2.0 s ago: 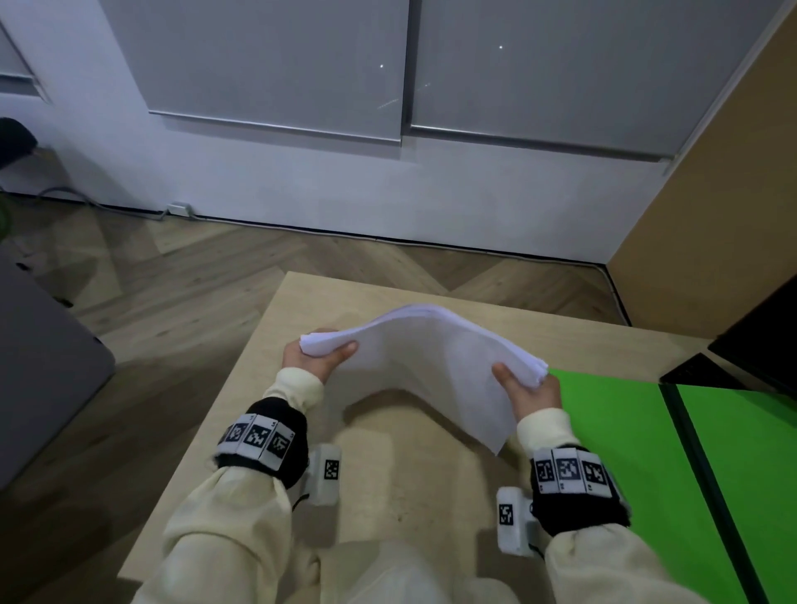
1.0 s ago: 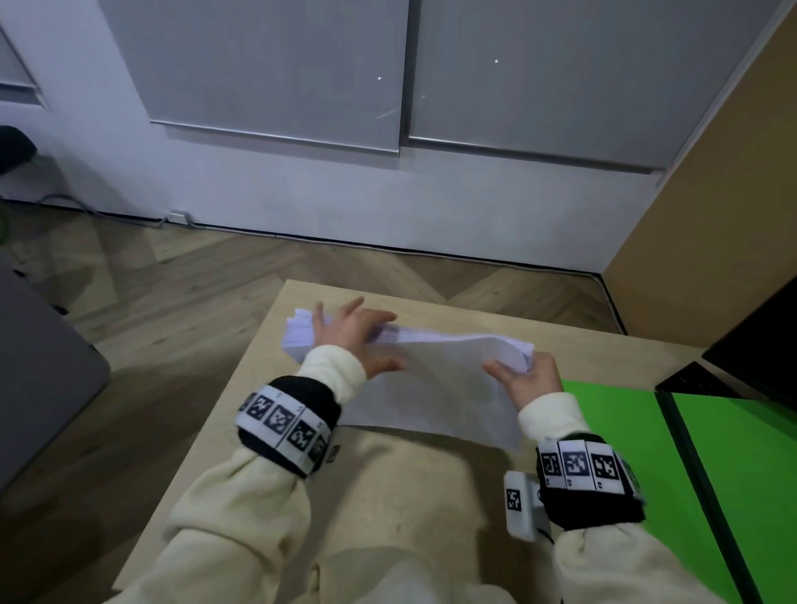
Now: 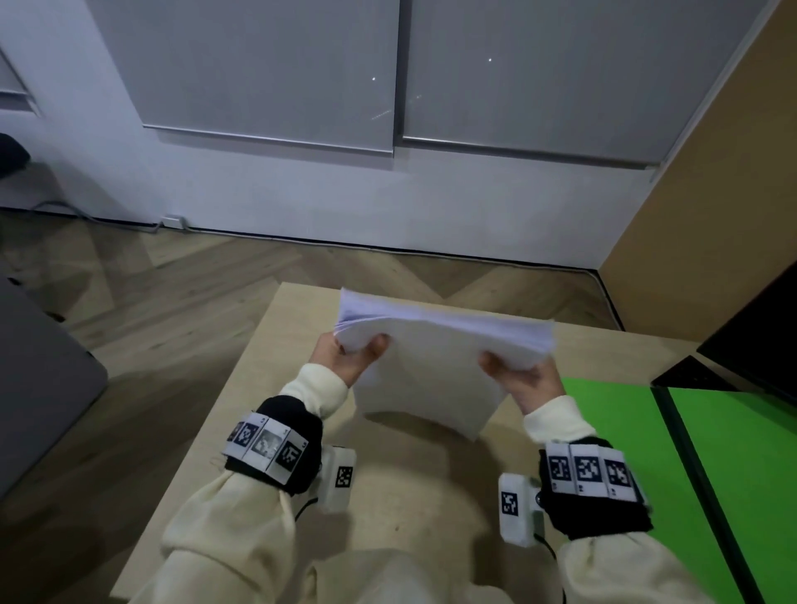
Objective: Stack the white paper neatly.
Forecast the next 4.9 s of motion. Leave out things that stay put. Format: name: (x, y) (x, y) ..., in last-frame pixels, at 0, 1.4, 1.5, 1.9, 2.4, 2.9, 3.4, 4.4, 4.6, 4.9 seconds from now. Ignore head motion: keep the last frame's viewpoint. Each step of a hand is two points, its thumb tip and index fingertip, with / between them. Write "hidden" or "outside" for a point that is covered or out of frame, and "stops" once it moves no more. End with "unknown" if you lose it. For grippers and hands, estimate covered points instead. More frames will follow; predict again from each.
stack of white paper: (436, 365) (432, 372) (430, 370) (431, 359) (439, 371) (418, 369) (415, 343) (418, 387) (422, 386) (429, 398)
left hand: (380, 336)/(382, 334) (403, 327)/(391, 322) (391, 310)/(392, 317) (351, 261)/(350, 313) (421, 284)/(413, 265) (343, 280)/(348, 272) (311, 320)/(314, 327) (343, 360)/(335, 364) (347, 372)/(336, 364) (381, 342)/(369, 341)
right hand: (485, 355)/(484, 338) (479, 326)/(486, 320) (481, 326)/(486, 320) (503, 304)/(491, 315) (479, 312)/(473, 316) (507, 344)/(513, 376) (504, 347)/(504, 344) (495, 380)/(523, 385) (497, 385)/(519, 386) (487, 379)/(493, 369)

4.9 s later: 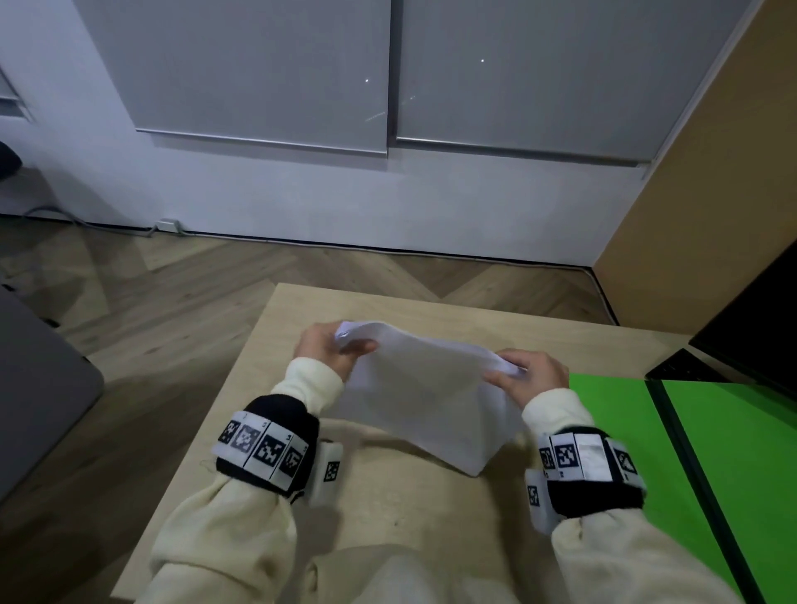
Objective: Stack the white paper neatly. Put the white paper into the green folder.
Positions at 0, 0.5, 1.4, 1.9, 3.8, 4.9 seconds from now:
stack of white paper: (426, 394) (444, 334) (435, 364) (442, 374) (697, 507) (497, 437)
green folder: (695, 479) (695, 479) (695, 479) (695, 479) outside (543, 406)
left hand: (377, 338)/(365, 338) (344, 303)/(336, 300) (400, 350)/(394, 316) (390, 381)/(384, 378) (575, 473)/(547, 460) (365, 378)/(360, 353)
right hand: (483, 374)/(488, 364) (512, 352)/(505, 345) (470, 350)/(479, 341) (467, 399)/(484, 396) (759, 508)/(778, 514) (538, 422)/(553, 418)

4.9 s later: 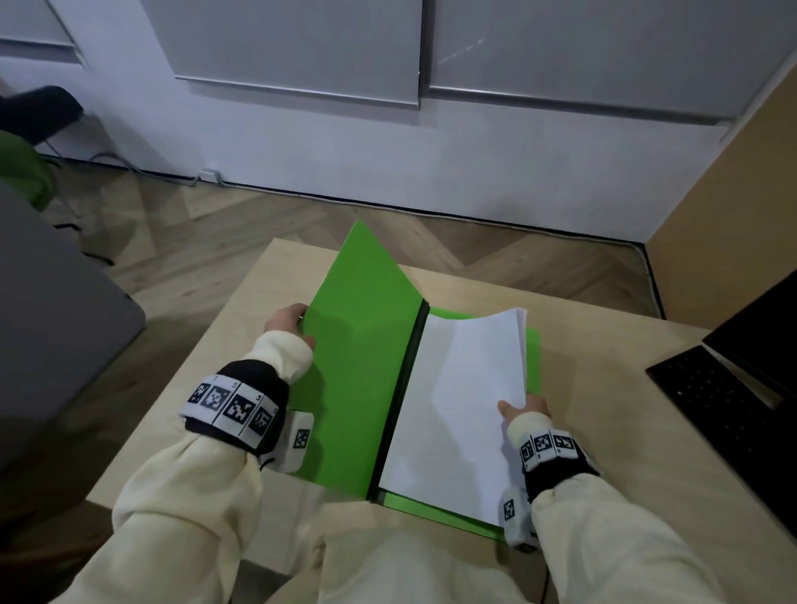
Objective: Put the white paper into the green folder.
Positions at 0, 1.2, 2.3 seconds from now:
stack of white paper: (461, 413) (509, 452) hidden
green folder: (392, 392) (462, 414) (423, 375)
left hand: (305, 340)/(309, 314) (415, 381)/(413, 374) (366, 407)/(362, 390)
right hand: (502, 404)/(523, 402) (481, 369)/(486, 368) (481, 453)/(500, 450)

